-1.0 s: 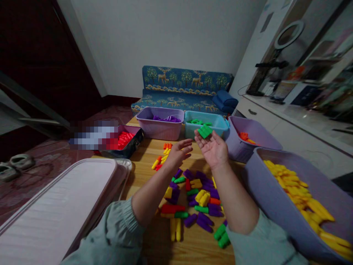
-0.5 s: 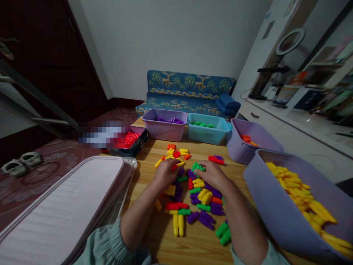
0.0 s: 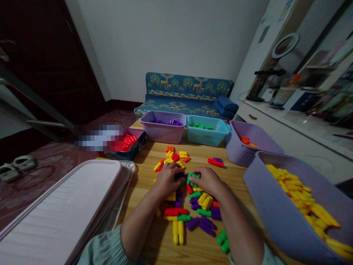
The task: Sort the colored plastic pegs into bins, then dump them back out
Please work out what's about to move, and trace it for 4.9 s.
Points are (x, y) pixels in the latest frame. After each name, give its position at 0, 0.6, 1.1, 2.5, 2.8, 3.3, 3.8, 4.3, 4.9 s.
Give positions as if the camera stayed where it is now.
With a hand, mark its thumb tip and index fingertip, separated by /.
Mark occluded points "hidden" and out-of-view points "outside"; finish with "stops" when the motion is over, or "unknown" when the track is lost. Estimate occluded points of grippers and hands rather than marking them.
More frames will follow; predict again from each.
bunch of green pegs: (193, 178) (191, 180) (190, 180) (192, 175) (192, 175) (192, 175) (192, 175) (193, 176) (199, 173)
right hand: (190, 178)/(190, 176) (189, 178)/(191, 179) (188, 178)/(191, 179) (202, 137)/(202, 137) (203, 139)/(202, 139) (197, 144)/(197, 137) (203, 166)/(200, 162) (190, 181)/(189, 169) (197, 174)/(194, 168)

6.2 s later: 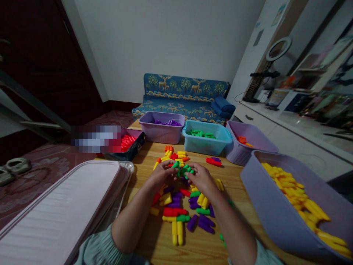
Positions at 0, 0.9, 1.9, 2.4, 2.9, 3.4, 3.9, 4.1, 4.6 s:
bunch of green pegs: (185, 171) (183, 170) (182, 173) (196, 161) (202, 133) hidden hidden hidden hidden
bunch of purple pegs: hidden hidden hidden hidden hidden hidden (203, 181) (203, 181) (195, 170)
joined green and purple pegs: (227, 235) (227, 235) (227, 235) (227, 235) (227, 235) (227, 235) (227, 235) (228, 238) (221, 227)
left hand: (180, 170)/(176, 165) (183, 170)/(181, 165) (172, 156)/(183, 153) (176, 158)/(183, 157) (178, 161)/(184, 160) (177, 164)/(178, 162) (175, 172)/(174, 164) stops
right hand: (186, 173)/(185, 167) (183, 168)/(184, 168) (181, 178)/(177, 165) (194, 158)/(193, 158) (201, 128)/(203, 127) (192, 157)/(188, 154) (202, 195)/(200, 177) (215, 225)/(207, 186) (193, 198)/(196, 174)

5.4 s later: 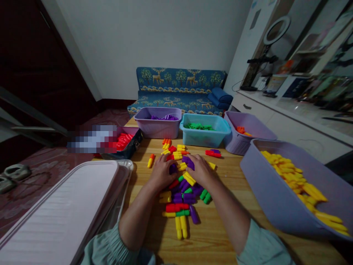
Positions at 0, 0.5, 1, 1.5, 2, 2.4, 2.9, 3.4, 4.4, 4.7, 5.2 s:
bunch of purple pegs: (188, 162) (183, 163) (196, 155) (196, 159) (192, 163) (189, 157) (185, 152) (200, 152) (177, 173) (183, 166) (186, 152)
left hand: (176, 173)/(178, 165) (186, 165)/(185, 159) (168, 151)/(167, 149) (176, 166)/(172, 159) (176, 172)/(176, 163) (174, 156)/(175, 152) (183, 159)/(181, 157) (179, 162)/(180, 157) (171, 162)/(170, 155) (171, 162)/(171, 156) (173, 150)/(174, 150)
right hand: (188, 168)/(187, 154) (184, 168)/(182, 155) (192, 157)/(193, 155) (197, 163)/(194, 155) (195, 186)/(191, 174) (191, 159)/(189, 158) (182, 154)/(184, 152) (194, 149)/(195, 152) (173, 181)/(170, 170) (181, 168)/(178, 165) (185, 152)/(185, 148)

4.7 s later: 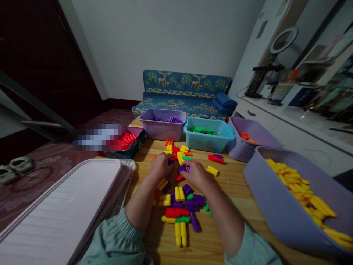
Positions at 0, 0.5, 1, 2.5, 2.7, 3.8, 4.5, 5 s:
bunch of purple pegs: (185, 169) (189, 155) (180, 161) (174, 160) (170, 158) hidden hidden hidden
bunch of orange pegs: (169, 143) (169, 143) (169, 143) (169, 143) (169, 143) (169, 143) (171, 142) (175, 152)
left hand: (173, 164)/(174, 158) (176, 152)/(177, 152) (181, 154)/(182, 152) (174, 151)/(179, 151) (172, 148)/(175, 147) (161, 101)/(161, 101) (178, 149)/(177, 143) (173, 159)/(175, 156)
right hand: (182, 171)/(180, 167) (188, 155)/(189, 151) (182, 157)/(183, 153) (196, 149)/(188, 152) (205, 148)/(197, 151) (209, 153)/(201, 153) (206, 151)/(198, 154) (200, 150)/(194, 155)

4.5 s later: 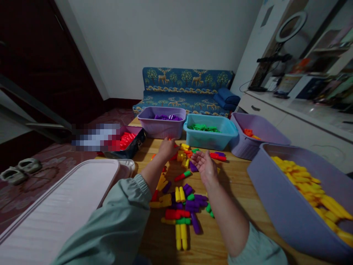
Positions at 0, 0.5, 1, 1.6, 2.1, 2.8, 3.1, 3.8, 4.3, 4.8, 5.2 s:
bunch of orange pegs: (170, 141) (175, 151) (176, 151) (189, 157) (214, 153) (216, 157) (214, 158) (209, 154) (192, 153) (191, 156) (197, 186)
bunch of red pegs: (218, 157) (218, 157) (218, 157) (218, 157) (216, 157) (213, 157) (213, 158) (208, 155) (184, 156) (178, 154) (179, 154)
left hand: (178, 147)/(177, 141) (173, 158)/(175, 155) (175, 155)/(178, 147) (184, 158)/(186, 156) (176, 174)/(176, 159) (172, 166)/(176, 164) (174, 162)/(176, 159) (178, 160)/(181, 157) (186, 157)/(185, 156) (178, 151)/(176, 153) (177, 153)/(175, 152)
right hand: (207, 149)/(198, 152) (201, 148)/(195, 153) (197, 149)/(193, 154) (185, 155)/(185, 152) (215, 144)/(215, 145) (215, 161)/(215, 153) (214, 162)/(214, 156) (205, 159)/(207, 158) (185, 154)/(183, 155) (187, 160)/(184, 157) (179, 164)/(178, 158)

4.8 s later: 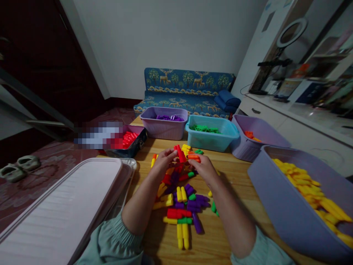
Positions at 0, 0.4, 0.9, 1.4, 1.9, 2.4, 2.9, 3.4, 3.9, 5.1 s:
bunch of orange pegs: (194, 157) (200, 186) stops
bunch of red pegs: (180, 154) (181, 154) (177, 150) (166, 156) (166, 156) (176, 158) (170, 159) (169, 155) (178, 159) (137, 130)
left hand: (180, 151)/(179, 153) (179, 153)/(178, 152) (177, 152)/(176, 150) (176, 148)/(175, 150) (164, 144)/(173, 147) (170, 146)/(183, 149) (167, 150)/(174, 147) (167, 153)/(170, 146) (176, 159)/(184, 148) (128, 125)/(127, 124)
right hand: (189, 160)/(186, 158) (181, 164)/(180, 159) (190, 153)/(191, 154) (184, 164)/(179, 161) (185, 170)/(181, 164) (187, 154)/(187, 148) (193, 151)/(192, 149) (190, 153)/(190, 152) (187, 158)/(185, 151) (190, 152)/(189, 153)

